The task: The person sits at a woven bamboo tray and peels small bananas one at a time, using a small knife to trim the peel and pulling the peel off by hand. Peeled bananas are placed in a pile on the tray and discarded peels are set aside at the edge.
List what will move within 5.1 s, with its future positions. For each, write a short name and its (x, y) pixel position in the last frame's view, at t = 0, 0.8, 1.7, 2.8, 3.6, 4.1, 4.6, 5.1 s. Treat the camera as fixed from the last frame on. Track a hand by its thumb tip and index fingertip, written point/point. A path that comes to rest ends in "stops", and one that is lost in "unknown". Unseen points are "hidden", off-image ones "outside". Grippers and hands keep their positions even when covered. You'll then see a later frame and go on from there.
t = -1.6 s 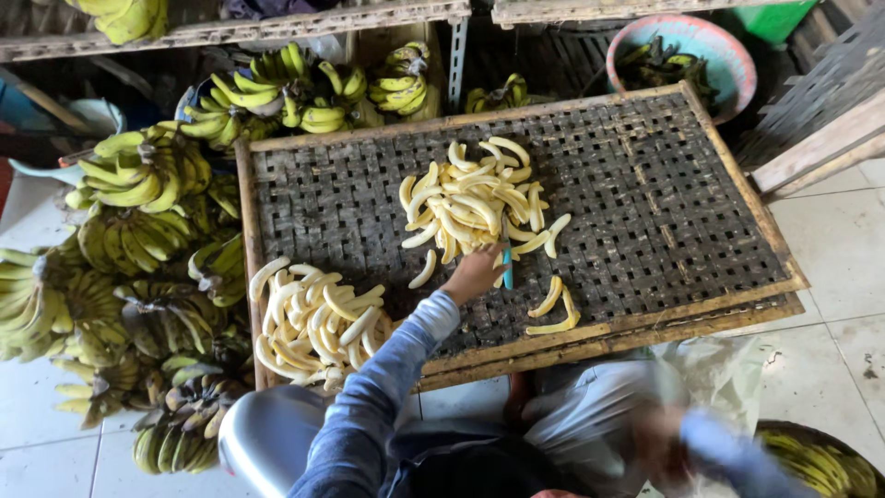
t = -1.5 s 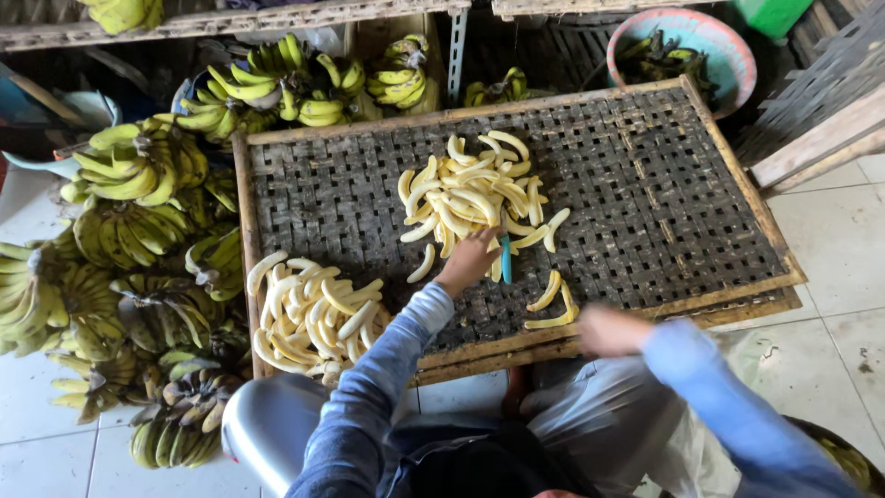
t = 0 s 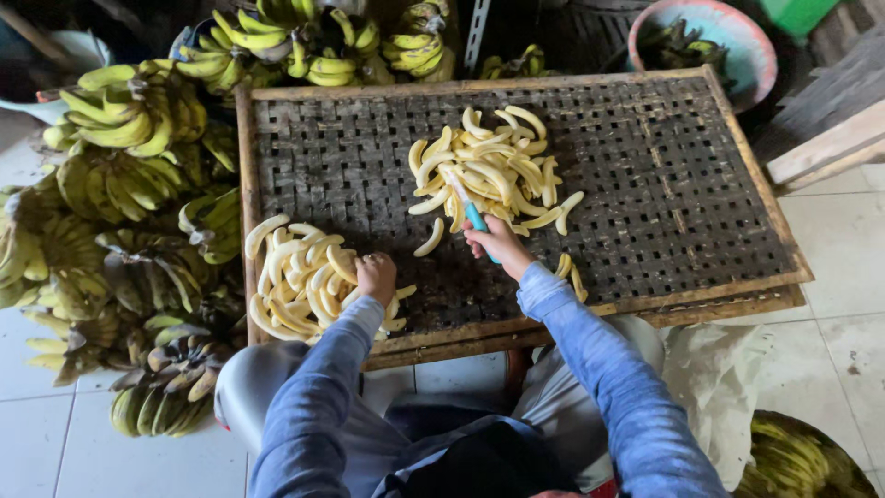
small knife with turquoise handle: (469, 209) (498, 203) (487, 223) hidden (536, 193) (512, 203) (498, 198) (479, 219)
peeled banana: (371, 271) (444, 182) (455, 172) (502, 211) (465, 165) hidden hidden hidden
peeled banana: hidden (369, 245) (369, 245) (369, 245) (369, 245) (369, 244) (394, 228) (418, 164)
left hand: (383, 262)/(377, 252) (419, 162)/(413, 139) (409, 138)/(417, 116) (492, 168)/(508, 168) (449, 124)/(449, 134) (392, 261)/(373, 229) (398, 230)/(387, 213) (399, 169)/(405, 156)
right hand: (466, 231)/(464, 230) (483, 210)/(480, 196) (496, 240)/(498, 207) (514, 211)/(517, 179) (540, 201)/(559, 176) (516, 211)/(527, 190) (502, 207)/(509, 191) (486, 221)/(469, 214)

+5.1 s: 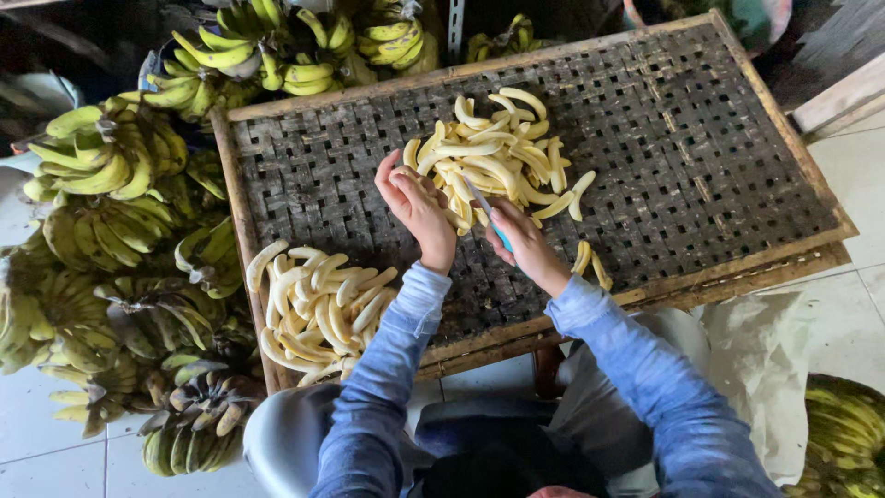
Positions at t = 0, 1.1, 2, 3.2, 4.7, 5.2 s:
small knife with turquoise handle: (488, 214) (480, 222) hidden (530, 194) (507, 215) (494, 217)
peeled banana: (419, 185) (448, 177) (493, 213) hidden hidden hidden
peeled banana: hidden hidden hidden hidden (354, 284) (428, 185)
left hand: (397, 175)/(401, 160) (403, 159)/(420, 160) (476, 180)/(487, 179) (406, 300)/(391, 272) (375, 276)/(371, 258) (383, 152)/(390, 137)
right hand: (496, 215)/(477, 210) (491, 239)/(483, 209) (502, 210)/(496, 180) (540, 202)/(549, 173) (515, 223)/(516, 200) (503, 216)/(478, 196)

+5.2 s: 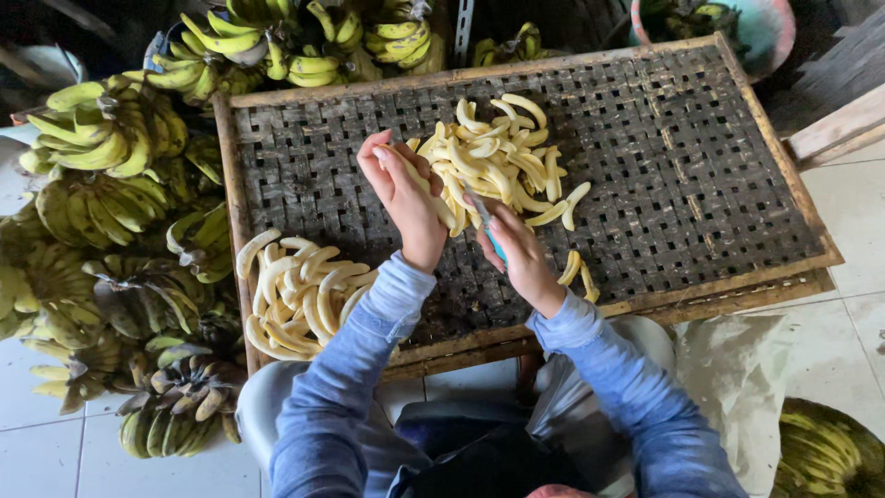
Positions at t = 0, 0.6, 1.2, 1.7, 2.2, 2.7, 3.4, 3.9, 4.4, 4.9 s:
small knife with turquoise handle: (485, 221) (474, 227) hidden hidden (565, 167) (525, 188) (509, 181) (538, 188) (555, 181) (489, 227)
peeled banana: (422, 185) (439, 171) (482, 198) (494, 216) (478, 169) hidden hidden hidden hidden hidden
peeled banana: hidden hidden hidden hidden hidden hidden (383, 240) (472, 142) (484, 170) (401, 167)
left hand: (380, 150)/(387, 135) (411, 143)/(423, 135) (459, 160)/(468, 160) (482, 182)/(500, 172) (453, 132)/(481, 125) (347, 273)/(333, 245) (361, 246)/(361, 230) (469, 163)/(459, 146) (505, 189)/(505, 152) (432, 158)/(433, 130)
right hand: (495, 221)/(471, 200) (490, 237)/(483, 209) (500, 218)/(495, 184) (501, 206)/(500, 178) (568, 186)/(591, 144) (532, 206)/(543, 164) (511, 196)/(518, 168) (515, 192)/(510, 162) (529, 190)/(530, 179) (489, 240)/(486, 205)

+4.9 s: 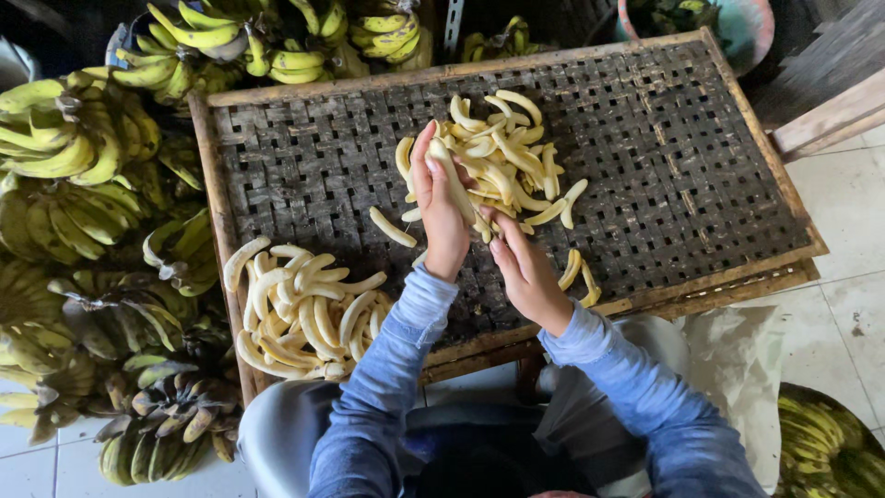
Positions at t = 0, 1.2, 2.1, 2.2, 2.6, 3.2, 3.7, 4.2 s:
small knife with turquoise handle: (492, 228) hidden hidden (501, 180) (526, 184) (492, 196) stops
peeled banana: (454, 183) (470, 204) (489, 223) (487, 220) (453, 182) stops
peeled banana: hidden hidden hidden hidden hidden hidden (303, 252) (380, 212)
left hand: (432, 159)/(431, 130) (437, 169)/(448, 161) (473, 187)/(488, 181) (469, 193)/(486, 187) (436, 127)/(401, 107) (336, 280)/(324, 262) (329, 261)/(328, 244) (375, 209)/(371, 175)
right hand: (493, 242)/(488, 206) (489, 243)/(484, 207) (500, 208)/(503, 179) (511, 196)/(520, 167) (531, 192)/(546, 159) (495, 209)/(503, 175) (501, 213)/(506, 182) (491, 208)/(490, 183)

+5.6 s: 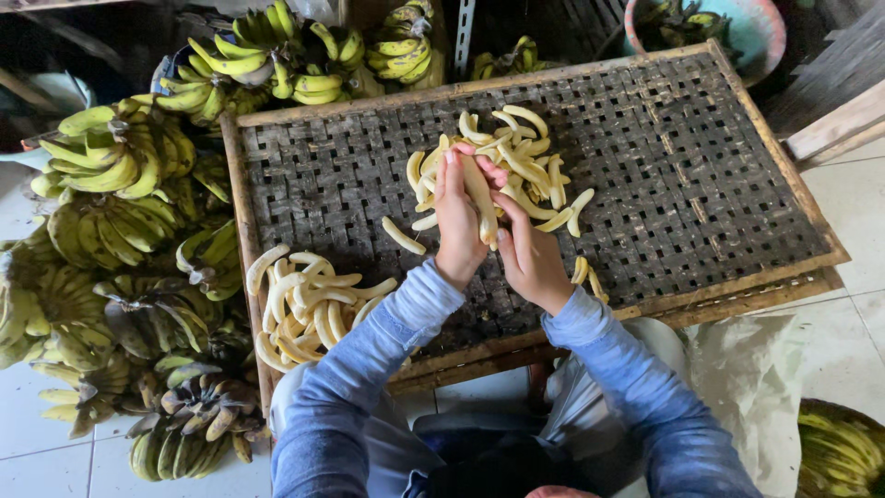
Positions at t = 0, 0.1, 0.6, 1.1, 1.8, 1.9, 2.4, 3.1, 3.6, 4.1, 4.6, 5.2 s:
small knife with turquoise handle: hidden hidden hidden (549, 206) (516, 228) (513, 227) (473, 226) (478, 239) (506, 217) (530, 198) (549, 183) (538, 189)
peeled banana: (478, 196) (483, 201) (497, 217) (475, 178) hidden hidden hidden hidden hidden hidden hidden hidden
peeled banana: hidden hidden hidden hidden (296, 267) (303, 267) (413, 192) (452, 191) (469, 203) (490, 222) (509, 211) hidden
left hand: (447, 154)/(468, 151) (455, 159)/(473, 158) (478, 187)/(501, 179) (450, 144)/(455, 145) (309, 272)/(299, 262) (316, 267)/(312, 249) (369, 170)/(388, 157) (408, 155)/(431, 153) (433, 164)/(453, 166) (471, 184)/(496, 183) (484, 196)/(507, 196) (355, 295)/(348, 273)
right hand: (500, 229)/(499, 193) (502, 226)/(503, 189) (513, 209)/(513, 171) (558, 216)/(564, 191) (521, 239)/(525, 225) (519, 238)/(522, 223) (484, 241)/(470, 215) (490, 249)/(484, 219) (494, 237)/(493, 204) (505, 222)/(502, 190) (549, 191)/(564, 158) (543, 199)/(557, 161)

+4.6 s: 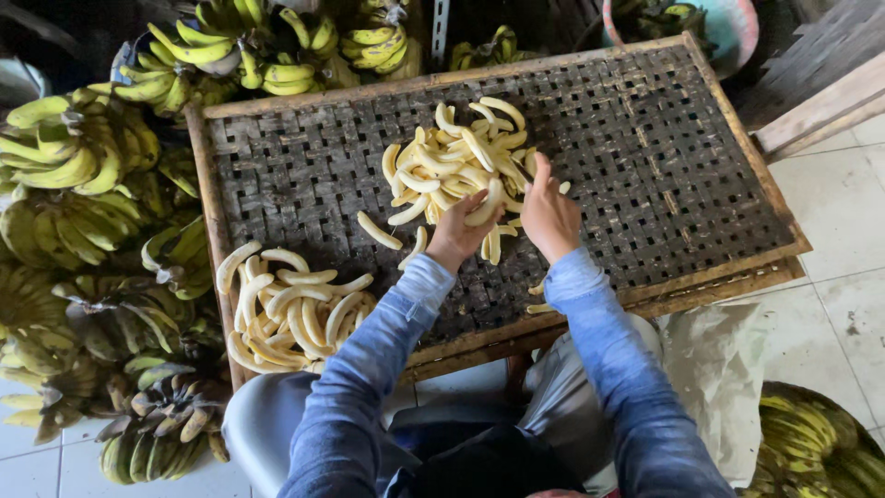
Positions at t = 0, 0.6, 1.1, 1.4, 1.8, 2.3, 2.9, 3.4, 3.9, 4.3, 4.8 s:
small knife with turquoise handle: (527, 176) (516, 182) (483, 187) (473, 226) (459, 233) (451, 227) (481, 199) (498, 182) (514, 186) (503, 191) (497, 199)
peeled banana: hidden (306, 281) (342, 221) (409, 191) (422, 190) (438, 196) (471, 221) (468, 228) hidden hidden hidden
left hand: (463, 189)/(486, 188) (335, 289)/(328, 268) (343, 213)/(345, 197) (368, 172)/(372, 155) (374, 154)/(390, 144) (394, 157)/(414, 157) (441, 175)/(460, 177) (446, 194)/(480, 190) (362, 253)/(349, 228) (343, 294)/(330, 284) (370, 309)/(362, 296)
right hand: (527, 184)/(541, 151) (521, 193)/(534, 154) (491, 197)/(494, 168) (477, 212)/(455, 208) (470, 247)/(460, 209) (472, 239)/(467, 202) (479, 219)/(476, 184) (507, 197)/(508, 165) (521, 198)/(533, 159) (512, 202)/(519, 165) (506, 209)/(512, 173)

